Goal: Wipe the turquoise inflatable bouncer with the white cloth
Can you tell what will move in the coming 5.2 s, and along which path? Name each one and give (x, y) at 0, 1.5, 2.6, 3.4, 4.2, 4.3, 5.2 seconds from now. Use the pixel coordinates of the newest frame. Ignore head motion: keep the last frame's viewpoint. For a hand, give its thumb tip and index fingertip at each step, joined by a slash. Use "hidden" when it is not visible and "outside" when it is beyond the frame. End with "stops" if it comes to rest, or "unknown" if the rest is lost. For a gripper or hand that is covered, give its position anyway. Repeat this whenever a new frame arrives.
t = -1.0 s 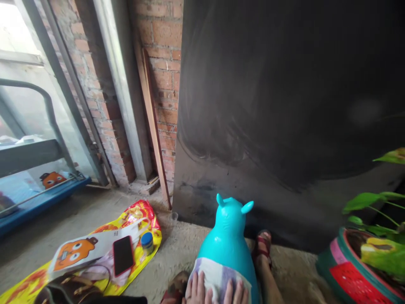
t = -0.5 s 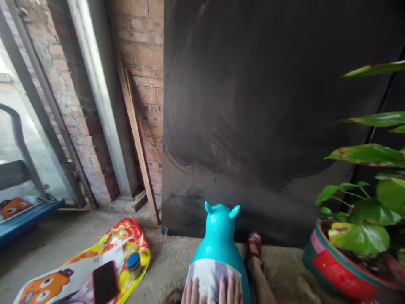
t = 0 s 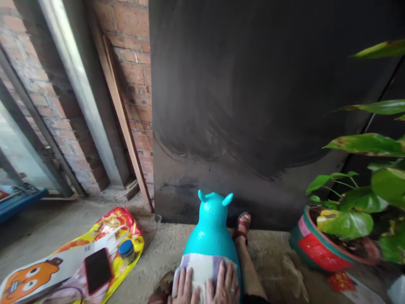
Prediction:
white cloth with purple stripes: (206, 276) (212, 274) (212, 278) (208, 285) (209, 281) (207, 276) (207, 272)
right hand: (219, 248)/(226, 238) (220, 255)/(226, 244) (213, 293)/(219, 275) outside/(220, 287) outside/(215, 280) (207, 301)/(214, 277) (208, 293)/(207, 271)

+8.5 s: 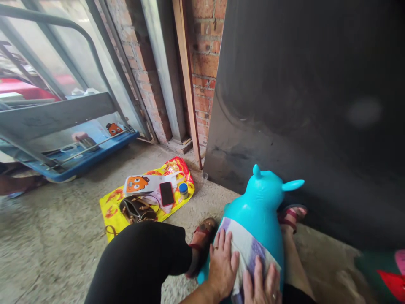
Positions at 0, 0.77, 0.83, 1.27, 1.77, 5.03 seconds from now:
white cloth with purple stripes: (247, 255) (244, 259) (246, 255) (247, 232) (246, 245) (238, 237)
left hand: (234, 255)/(230, 236) (234, 260)/(232, 239) (234, 258)/(232, 238) (242, 228)/(239, 213) (235, 242)/(235, 226) (230, 233)/(227, 221)
right hand: (249, 270)/(262, 256) (247, 283)/(259, 274) (249, 279)/(262, 270) (262, 229)/(272, 223) (258, 252)/(266, 245) (232, 251)/(236, 235)

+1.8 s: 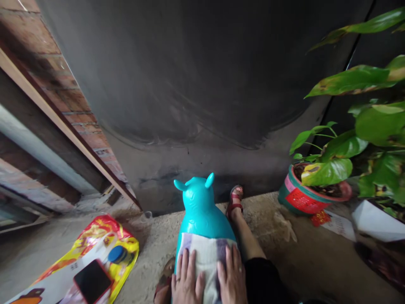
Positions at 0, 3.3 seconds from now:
white cloth with purple stripes: (208, 263) (196, 262)
left hand: (195, 271)/(192, 253) (188, 266)/(185, 252)
right hand: (218, 259)/(225, 245) (193, 287)/(192, 264)

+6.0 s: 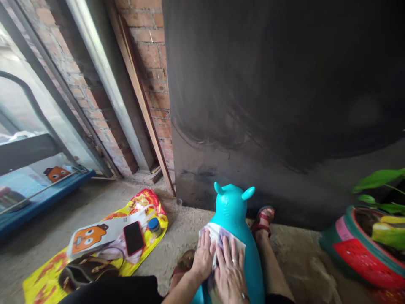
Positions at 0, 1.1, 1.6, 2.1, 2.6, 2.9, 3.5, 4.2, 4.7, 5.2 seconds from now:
white cloth with purple stripes: (219, 249) (222, 280) (223, 257) (223, 284) (224, 282) (227, 281) (228, 281) (227, 277) (225, 252) (226, 276)
left hand: (214, 245)/(209, 233) (209, 290)/(205, 267) (215, 261)/(210, 243) (210, 296)/(207, 271) (211, 293)/(208, 269) (215, 289)/(212, 265) (214, 293)/(215, 268) (214, 293)/(212, 267) (217, 259)/(212, 241) (215, 284)/(211, 259)
right hand: (242, 213)/(246, 204) (228, 273)/(230, 261) (231, 244)/(242, 232) (235, 274)/(243, 262) (233, 291)/(244, 278) unknown

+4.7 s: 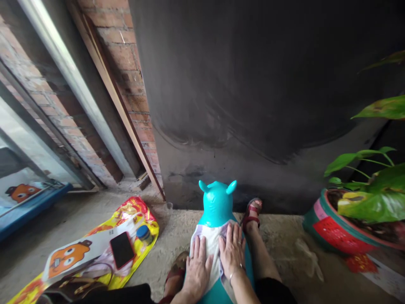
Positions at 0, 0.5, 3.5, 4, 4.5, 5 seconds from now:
white cloth with purple stripes: (215, 249) (217, 272) (216, 273) (214, 252) (216, 267) (217, 280)
left hand: (207, 257)/(202, 240) (207, 282)/(202, 259) (209, 283)/(206, 258) (207, 246)/(202, 232) (208, 271)/(206, 249) (206, 288)/(204, 264)

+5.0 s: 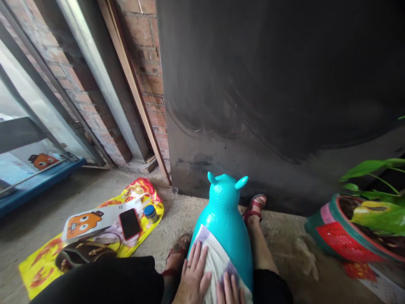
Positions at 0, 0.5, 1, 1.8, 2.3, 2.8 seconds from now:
white cloth with purple stripes: (217, 263) (218, 235) (218, 257) (219, 260) (222, 240) (225, 244)
left hand: (206, 268)/(206, 247) (210, 237)/(208, 220) (207, 263)/(207, 243) (209, 276)/(209, 251) (215, 253)/(214, 234) (218, 255)/(221, 234)
right hand: (212, 294)/(217, 273) (217, 236)/(227, 222) (219, 277)/(228, 262) (218, 280)/(228, 263) (226, 251)/(235, 236) (231, 244)/(241, 234)

